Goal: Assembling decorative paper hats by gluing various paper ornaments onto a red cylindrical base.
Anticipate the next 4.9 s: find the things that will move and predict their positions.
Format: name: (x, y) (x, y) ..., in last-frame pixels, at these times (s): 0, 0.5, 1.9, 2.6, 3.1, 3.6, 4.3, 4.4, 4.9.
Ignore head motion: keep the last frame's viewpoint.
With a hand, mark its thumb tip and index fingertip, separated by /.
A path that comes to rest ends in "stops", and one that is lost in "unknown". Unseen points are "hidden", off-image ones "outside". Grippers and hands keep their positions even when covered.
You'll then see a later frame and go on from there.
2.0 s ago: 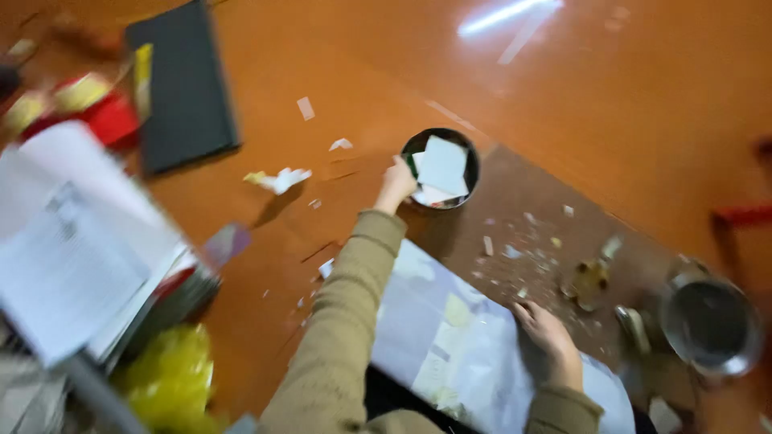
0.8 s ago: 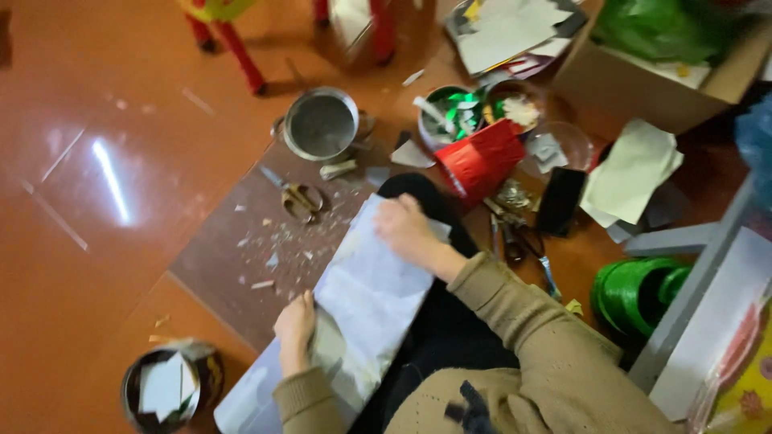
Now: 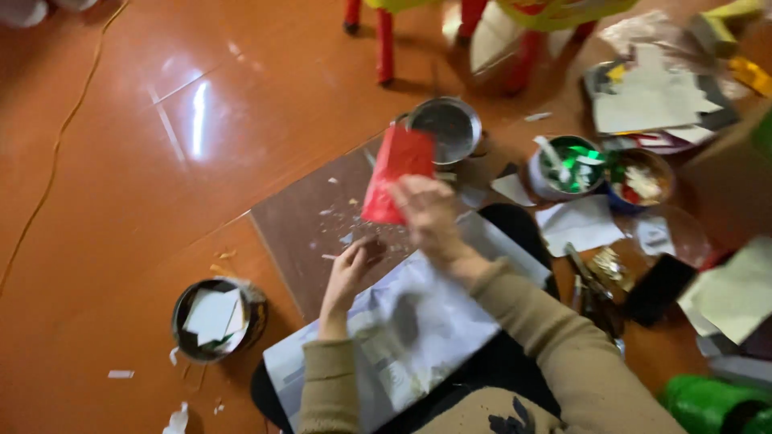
red paper hat base: hidden (326, 263) (300, 235) (365, 239) (370, 238) (364, 238) stops
red paper hat base: (398, 175) (354, 244) (264, 209) (277, 199) stops
thin glue stick applicator: (468, 157) (468, 157) (468, 157) (437, 162) (433, 175) (364, 206) (386, 189) (384, 215) (395, 208)
left hand: (364, 248)/(373, 235) (309, 254)/(317, 244) (253, 266)/(267, 256) (356, 249)/(354, 250) (369, 256)/(368, 257) stops
right hand: (411, 204)/(387, 184) (385, 225)/(387, 215) (372, 211)/(367, 195) (457, 194)/(458, 185) (448, 193)/(439, 189) (408, 215)/(404, 218) (423, 196)/(420, 193) (425, 207)/(420, 205) (427, 203)/(424, 205)

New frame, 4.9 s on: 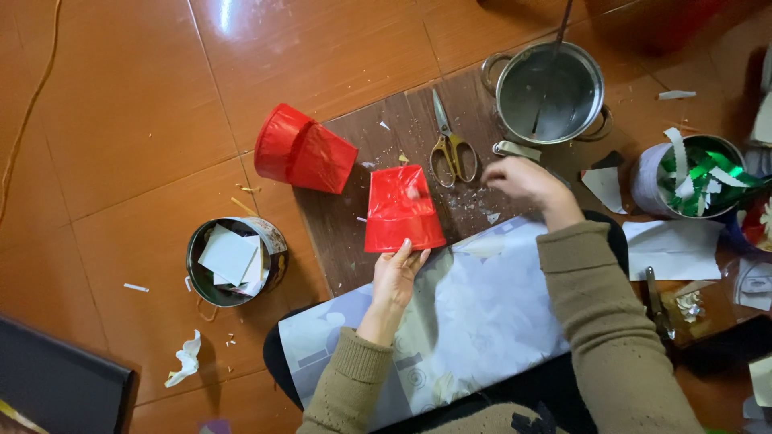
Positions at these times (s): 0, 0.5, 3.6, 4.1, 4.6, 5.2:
red paper hat base: (403, 210) (401, 209) (364, 184) (384, 188) stops
thin glue stick applicator: (449, 188) (537, 106) (550, 130) stops
green plastic bag of ornaments: hidden hidden hidden outside (761, 243) (701, 253)
right hand: (486, 184)/(481, 184) (551, 141)/(547, 138) unknown

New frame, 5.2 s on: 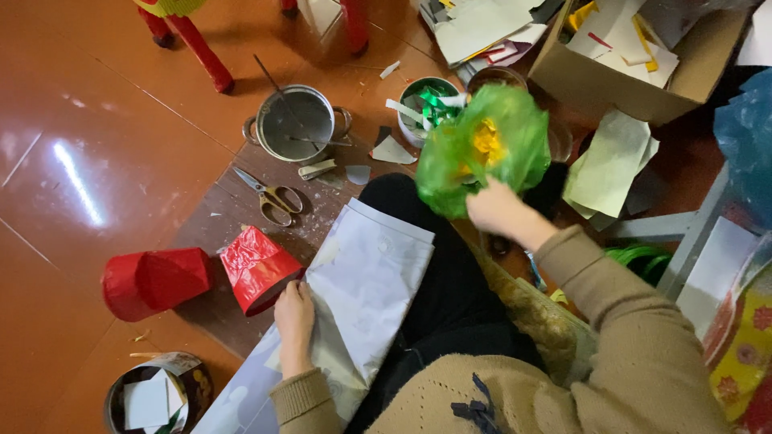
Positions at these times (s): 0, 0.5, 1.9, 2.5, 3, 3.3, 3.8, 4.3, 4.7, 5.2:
green plastic bag of ornaments: (485, 147) (502, 158) (502, 172) stops
stack of yellow and red oblong ornaments: hidden hidden hidden hidden (364, 192) (256, 271) (254, 285) (254, 287) (242, 294) (247, 332)
left hand: (302, 286)/(300, 286) (303, 288)/(299, 286) (456, 232)/(441, 207) (448, 235)/(434, 214) (360, 216)/(378, 200) (250, 271)/(259, 254) (244, 289)/(244, 274) (246, 286)/(242, 278) (236, 290)/(227, 286) (243, 330)/(230, 334)
right hand: (475, 209)/(478, 204) (533, 170)/(534, 170) (494, 175)/(499, 174) (480, 156)/(491, 154) (391, 207)/(377, 196) (327, 431)/(333, 424) (252, 271)/(252, 260) (259, 257)/(265, 258) (258, 250)/(269, 256) (249, 239)/(260, 253)

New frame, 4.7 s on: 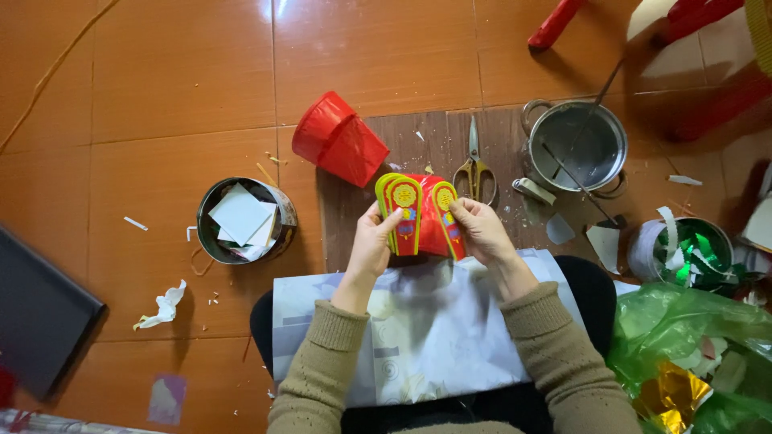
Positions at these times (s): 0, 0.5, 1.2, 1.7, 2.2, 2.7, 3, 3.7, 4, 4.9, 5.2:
stack of yellow and red oblong ornaments: (399, 213) (349, 218) (353, 223) stops
yellow and red oblong paper ornament: hidden hidden hidden (413, 205) (410, 171) (410, 176) (411, 179) (408, 185) (405, 186) (392, 177) (402, 180)
yellow and red oblong paper ornament: (449, 218) (458, 216) (410, 210) (423, 205) (459, 165) (455, 171) (445, 182) (437, 186) (435, 188) (430, 178) (430, 178)
left hand: (403, 210)/(397, 195) (350, 217)/(338, 207) (419, 226)/(401, 192) (415, 228)/(422, 225) (404, 177)/(403, 173) (405, 182)/(403, 180) (405, 185)/(402, 181) (404, 190)/(400, 185) (418, 206)/(402, 191) (392, 191)/(389, 189) (392, 185)/(388, 185)
right hand: (453, 202)/(453, 215) (459, 189)/(453, 207) (426, 226)/(415, 220) (415, 230)/(423, 209) (459, 168)/(464, 169) (455, 176)/(460, 172) (440, 187)/(444, 182) (435, 192)/(439, 190) (434, 194)/(440, 193) (751, 338)/(746, 334) (706, 362)/(737, 351)

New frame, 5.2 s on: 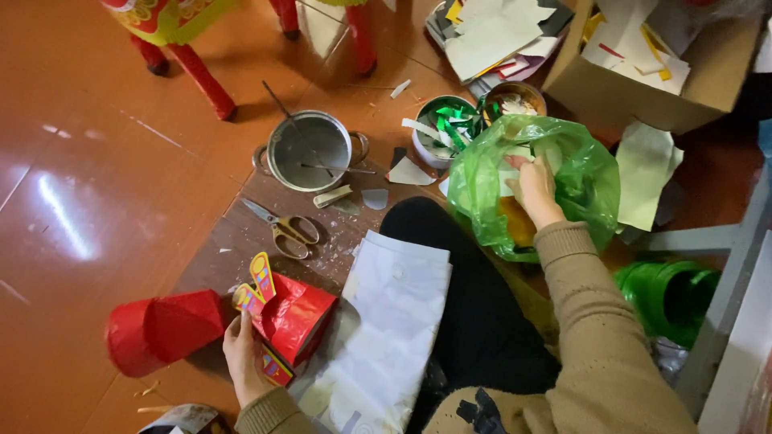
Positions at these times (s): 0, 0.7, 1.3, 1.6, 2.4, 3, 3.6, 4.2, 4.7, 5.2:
thin glue stick applicator: (338, 169) (338, 169) (338, 169) (326, 179) (273, 305) (331, 268) (316, 162) (338, 180) stops
yellow fan-patterned paper ornament: hidden (359, 182) (248, 305) (234, 317) (247, 302) (235, 308) (240, 311) (201, 321) (254, 306) (275, 308)
left hand: (242, 313)/(246, 313) (278, 303)/(286, 304) (239, 323)/(236, 322) (228, 327)/(214, 325) (249, 322)/(235, 310) (226, 333)/(219, 318) (230, 332)/(220, 317) (218, 333)/(177, 334) (247, 323)/(246, 329) (271, 326)/(267, 332)
right hand: (511, 185)/(514, 163) (363, 216)/(359, 209) (327, 197)/(331, 200) (350, 188)/(337, 185) (311, 299)/(294, 297) (337, 276)/(323, 274) (342, 179)/(339, 176) (212, 314)/(210, 310) (261, 285)/(270, 282) (281, 292)/(288, 287)

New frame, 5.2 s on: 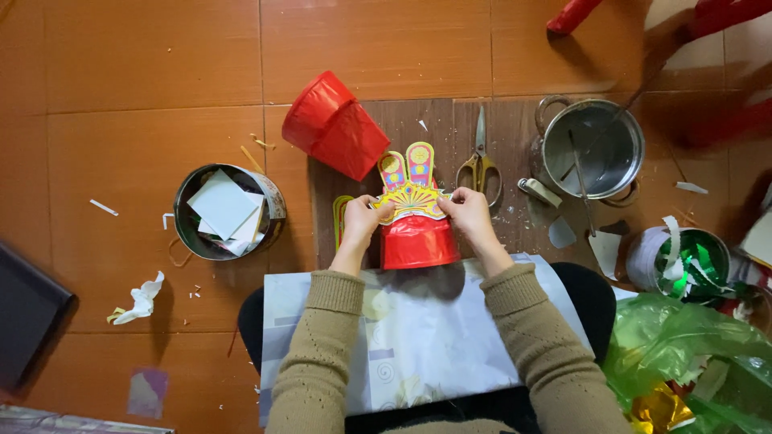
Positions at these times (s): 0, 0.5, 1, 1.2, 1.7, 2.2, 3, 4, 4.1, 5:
yellow fan-patterned paper ornament: (413, 203) (416, 208) (427, 211) (427, 212) (428, 212) (452, 204) stops
yellow fan-patterned paper ornament: hidden hidden hidden hidden hidden hidden hidden (746, 369) (736, 367) (589, 271)
pale patterned folded sheet: (420, 336) (420, 336) (420, 336) (420, 336) (420, 336) (420, 336) (420, 336) (420, 336) (420, 336) (433, 297)
left hand: (393, 208)/(383, 206) (407, 198)/(386, 189) (409, 191)/(405, 191) (406, 187)/(401, 188) (407, 186)/(399, 188) (403, 182)/(399, 185) (378, 184)/(376, 178) (393, 195)/(395, 187) (394, 189)/(397, 181) (386, 239)/(368, 246)
right hand: (436, 202)/(444, 205) (425, 199)/(440, 183) (440, 178)/(441, 178) (441, 180)/(444, 179) (442, 187)/(444, 184) (498, 193)/(498, 186) (720, 381)/(722, 376) (704, 390)/(696, 390) (688, 388)/(687, 388) (583, 279)/(592, 286)

